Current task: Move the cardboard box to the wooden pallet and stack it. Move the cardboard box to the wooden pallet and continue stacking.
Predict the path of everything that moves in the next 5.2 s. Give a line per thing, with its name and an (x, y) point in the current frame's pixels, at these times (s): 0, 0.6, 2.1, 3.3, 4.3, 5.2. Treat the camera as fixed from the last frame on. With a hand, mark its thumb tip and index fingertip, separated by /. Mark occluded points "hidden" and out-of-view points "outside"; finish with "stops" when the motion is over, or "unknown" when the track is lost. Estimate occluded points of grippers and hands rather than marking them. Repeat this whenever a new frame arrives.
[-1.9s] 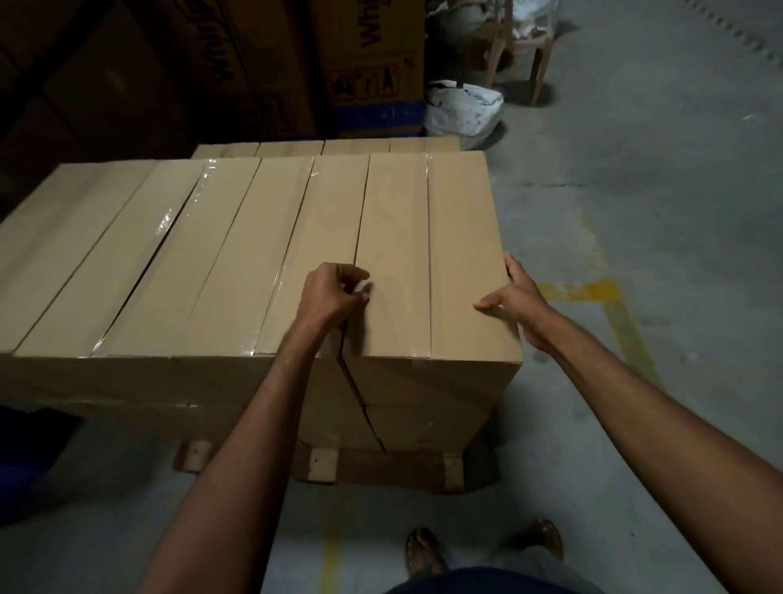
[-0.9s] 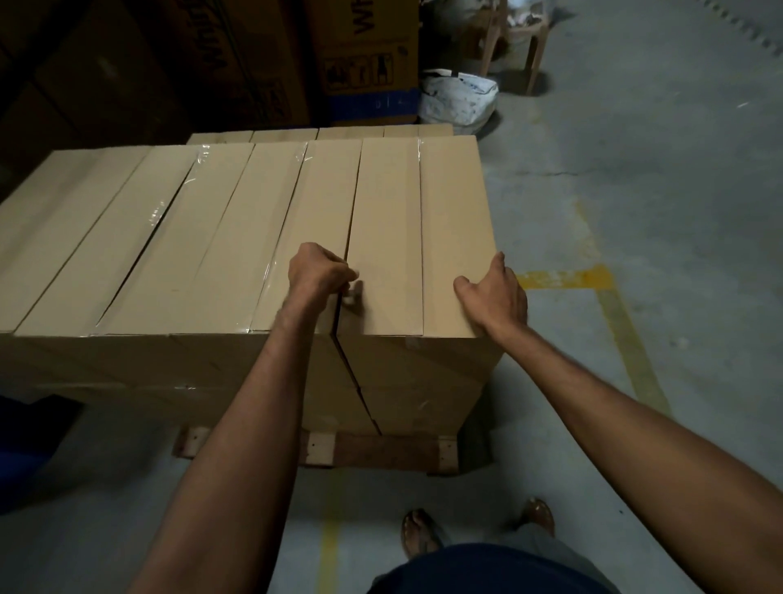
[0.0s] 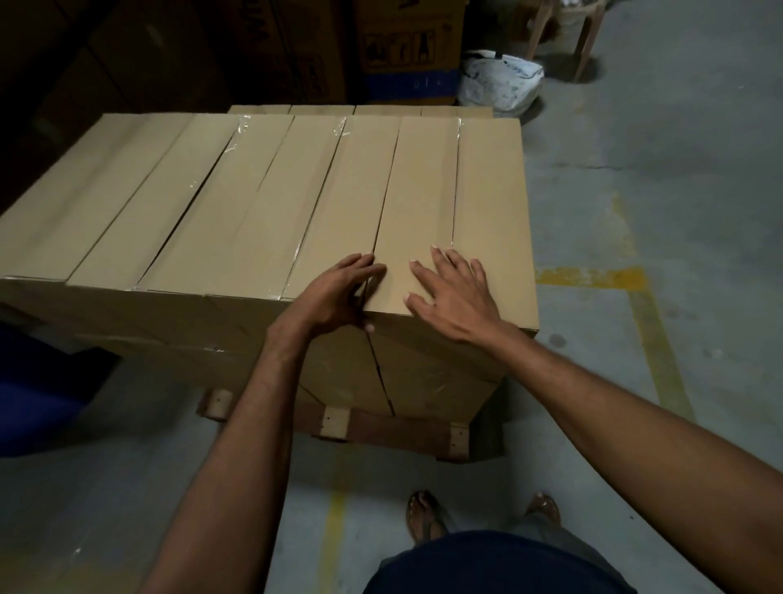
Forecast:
taped brown cardboard box: (453, 233) (447, 197) stops
left hand: (368, 330)/(377, 261) (364, 325)/(375, 265) outside outside outside outside
right hand: (408, 292)/(414, 256) (456, 292)/(467, 266) outside outside outside outside

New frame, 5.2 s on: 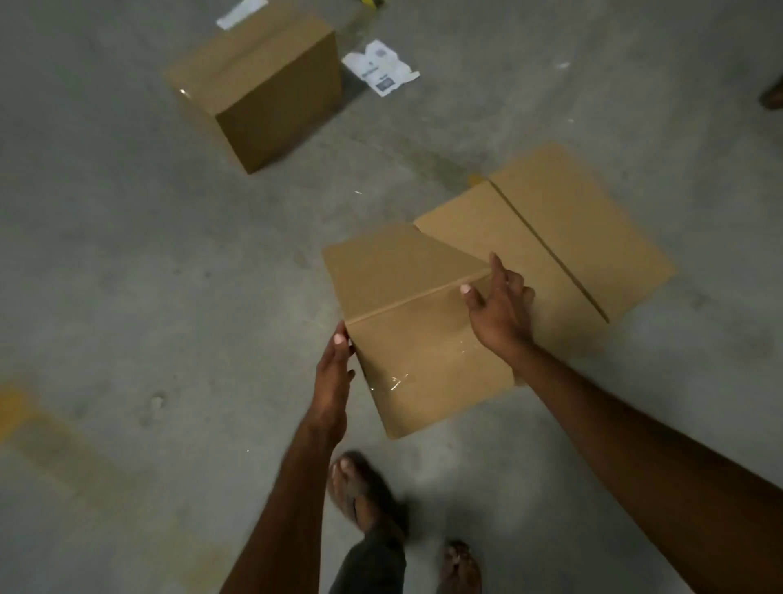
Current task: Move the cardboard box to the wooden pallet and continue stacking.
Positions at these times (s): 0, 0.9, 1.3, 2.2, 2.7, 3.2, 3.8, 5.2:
taped brown cardboard box: (418, 325) (409, 268) (406, 260) outside hidden hidden hidden hidden
left hand: (343, 331)/(351, 317) (350, 317)/(368, 324) (319, 295)/(345, 304) unknown
right hand: (467, 288)/(495, 258) (279, 194)/(319, 209) (289, 205)/(319, 209) outside unknown

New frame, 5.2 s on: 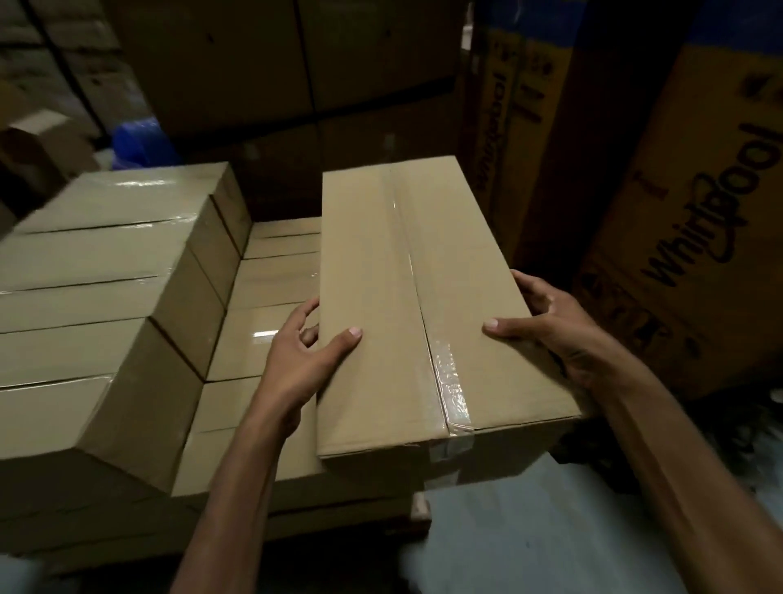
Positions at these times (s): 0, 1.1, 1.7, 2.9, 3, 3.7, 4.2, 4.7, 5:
taped brown cardboard box: (426, 312) (321, 345) (282, 391) (274, 395) (275, 394) (268, 394) (258, 392) (264, 387) (260, 381)
left hand: (359, 332)/(326, 294) (323, 323)/(278, 340) (334, 361)/(284, 395) (339, 373)/(295, 410) (340, 375)/(296, 411) (338, 370)/(298, 406) (362, 383)/(331, 417) (370, 375)/(337, 403) (371, 377)/(340, 400)
right hand: (486, 332)/(502, 274) (360, 271)/(330, 259) (342, 298)/(299, 286) (344, 309)/(304, 297) (344, 309)/(304, 297) (341, 308)/(302, 298) (349, 304)/(327, 297) (349, 305)/(326, 292) (359, 306)/(336, 288)

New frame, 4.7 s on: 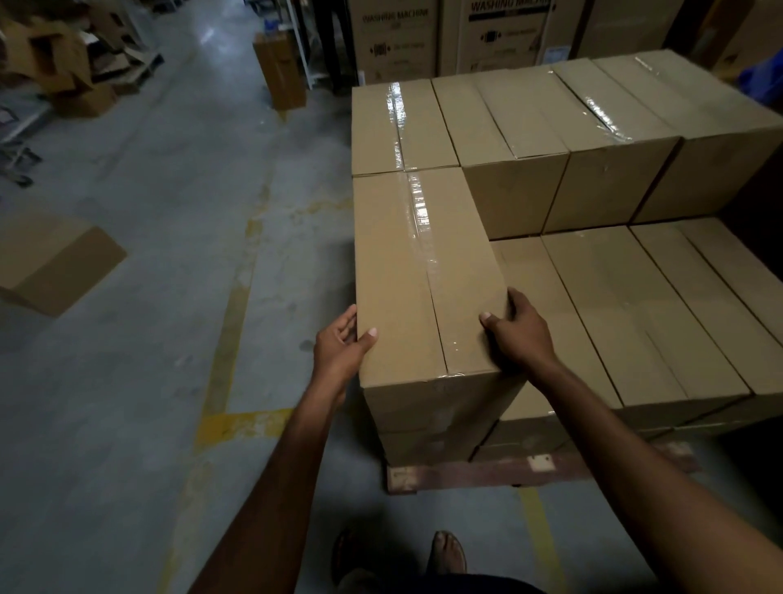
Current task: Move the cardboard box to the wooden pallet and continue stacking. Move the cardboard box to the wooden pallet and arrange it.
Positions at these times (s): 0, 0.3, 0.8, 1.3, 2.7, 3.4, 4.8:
taped brown cardboard box: (431, 282) (431, 274) (439, 267) stops
left hand: (375, 337)/(351, 310) (366, 334)/(349, 309) (213, 427)/(206, 395) (5, 464)/outside outside outside outside
right hand: (483, 313)/(507, 289) (475, 321)/(501, 292) (326, 426)/(327, 401) (83, 455)/(85, 429) outside outside outside

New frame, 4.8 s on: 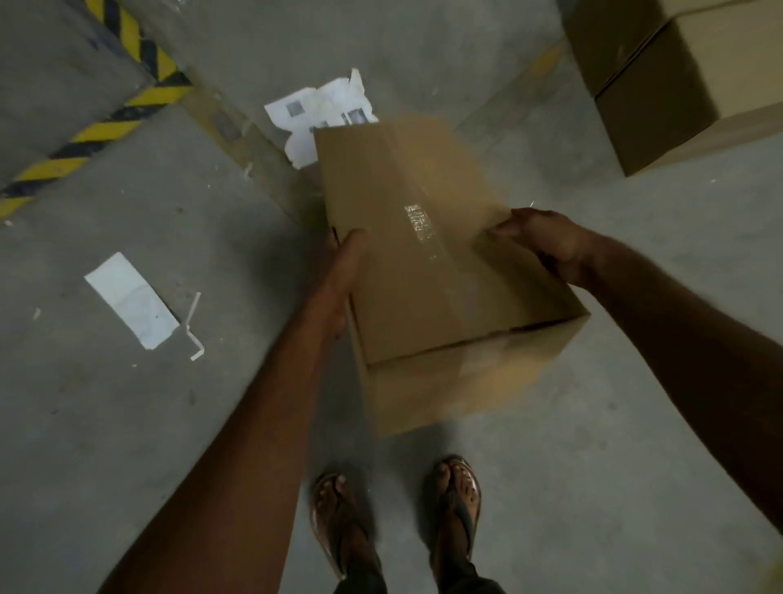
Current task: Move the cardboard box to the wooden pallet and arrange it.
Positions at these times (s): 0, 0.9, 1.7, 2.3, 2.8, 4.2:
taped brown cardboard box: (443, 263) outside hidden hidden hidden hidden

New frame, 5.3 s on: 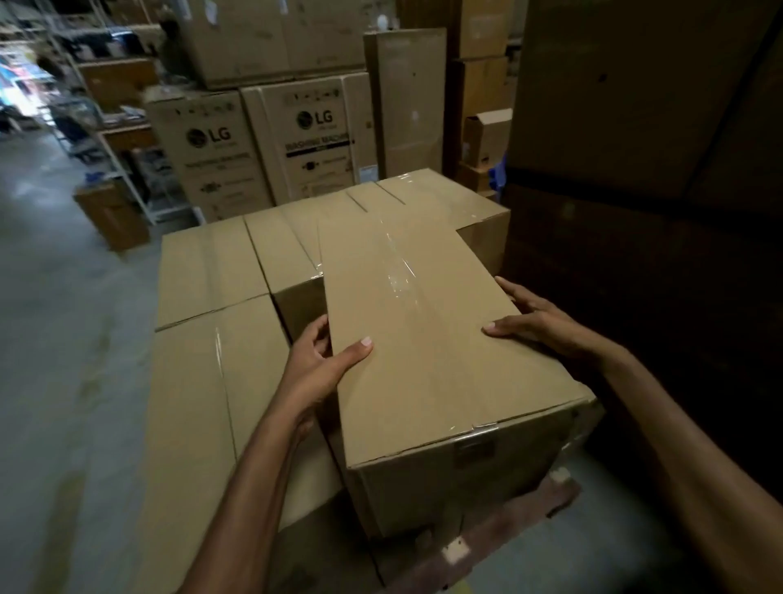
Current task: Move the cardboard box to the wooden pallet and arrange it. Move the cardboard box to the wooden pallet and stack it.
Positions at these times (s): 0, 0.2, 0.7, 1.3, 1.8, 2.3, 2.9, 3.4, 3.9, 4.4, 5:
taped brown cardboard box: (438, 349) (405, 349) (386, 347) (372, 360) (368, 363) (363, 364) (368, 360) (373, 365) (373, 365) hidden hidden
left hand: (371, 345)/(337, 314) (348, 351)/(323, 327) (342, 371)/(312, 357) (332, 390)/(300, 375) (335, 418)/(315, 391) (363, 485)/(344, 417) (359, 501)/(342, 422) (342, 495)/(308, 444) outside outside outside
right hand: (488, 330)/(495, 280) (455, 331)/(457, 287) (430, 341)/(420, 302) (422, 369)/(411, 324) (415, 388)/(417, 347) (418, 393)/(423, 358) (424, 400)/(426, 361) (425, 432)/(418, 405) outside outside outside

